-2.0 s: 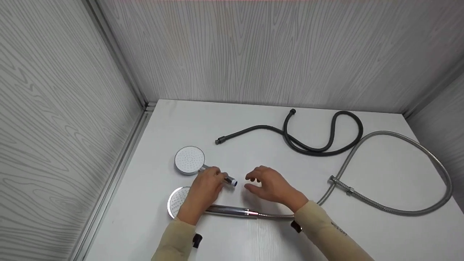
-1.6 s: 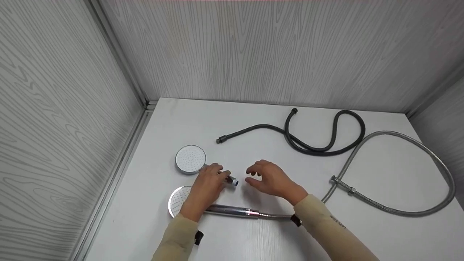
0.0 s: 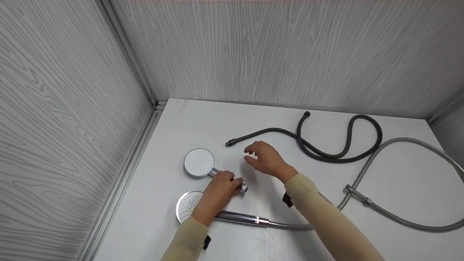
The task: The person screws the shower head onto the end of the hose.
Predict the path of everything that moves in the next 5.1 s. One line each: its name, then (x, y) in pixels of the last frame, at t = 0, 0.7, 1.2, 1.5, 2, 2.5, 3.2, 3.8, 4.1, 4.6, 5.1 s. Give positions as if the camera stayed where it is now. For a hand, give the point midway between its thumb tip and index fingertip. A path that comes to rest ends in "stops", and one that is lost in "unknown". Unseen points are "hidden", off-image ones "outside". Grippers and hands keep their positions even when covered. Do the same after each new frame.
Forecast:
chrome shower head with round white face: (208, 168) (208, 168) (208, 168) (207, 168) (208, 168) (208, 168) (208, 168) (205, 170) (204, 169) (202, 169) (198, 169)
left hand: (238, 183) (236, 184) (236, 184) (237, 184) (237, 183) (237, 184) (238, 181) (238, 180) (236, 177) (237, 177) (234, 174)
right hand: (241, 152) (236, 140) (232, 140) (233, 139) (233, 139) (232, 140) (232, 143) (232, 146) (232, 147) (233, 149) (236, 154)

